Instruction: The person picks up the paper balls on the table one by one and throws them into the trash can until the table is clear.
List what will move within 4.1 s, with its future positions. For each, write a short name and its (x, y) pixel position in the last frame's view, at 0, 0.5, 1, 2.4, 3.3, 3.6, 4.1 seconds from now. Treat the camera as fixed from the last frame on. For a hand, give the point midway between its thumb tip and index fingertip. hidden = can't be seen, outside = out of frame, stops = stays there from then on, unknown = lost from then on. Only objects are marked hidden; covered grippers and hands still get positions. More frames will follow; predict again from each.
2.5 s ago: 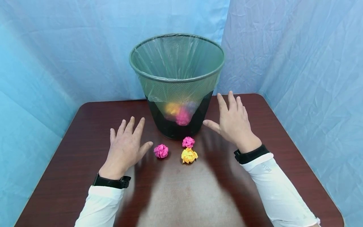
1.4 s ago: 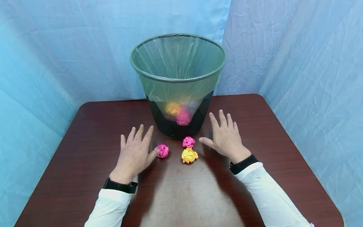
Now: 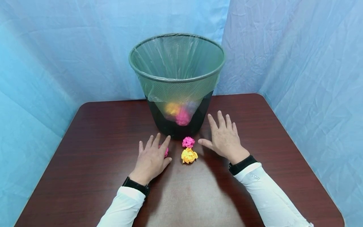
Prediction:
pink crumpled paper ball: (166, 152) (166, 152) (161, 151) (121, 115) (114, 72) (125, 66) hidden
left hand: (171, 148) (170, 149) (167, 149) (127, 112) (125, 70) (135, 65) unknown

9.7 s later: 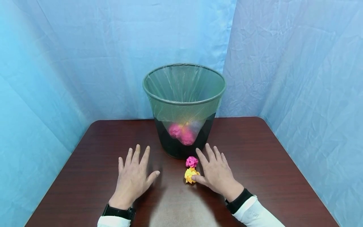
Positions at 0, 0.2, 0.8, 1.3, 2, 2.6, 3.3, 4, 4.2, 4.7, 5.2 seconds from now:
yellow crumpled paper ball: (192, 175) (192, 175) (192, 175) (192, 175) (189, 177) (187, 181) (190, 168) (200, 140) (202, 135) (209, 127) (216, 118)
right hand: (196, 162) (193, 166) (187, 173) (184, 178) (186, 179) (186, 178) (188, 168) (199, 139) (201, 134) (208, 125) (215, 117)

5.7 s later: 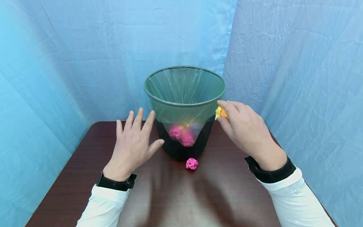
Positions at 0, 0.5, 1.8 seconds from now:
yellow crumpled paper ball: (222, 113) (225, 103) (213, 86)
right hand: (220, 111) (223, 101) (211, 85)

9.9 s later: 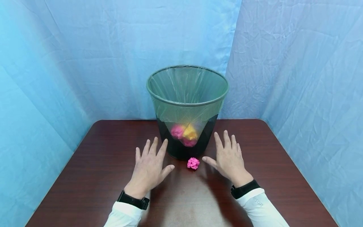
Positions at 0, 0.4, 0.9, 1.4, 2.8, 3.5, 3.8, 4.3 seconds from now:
left hand: (172, 153) (173, 155) (180, 159) (187, 163) (200, 165) stops

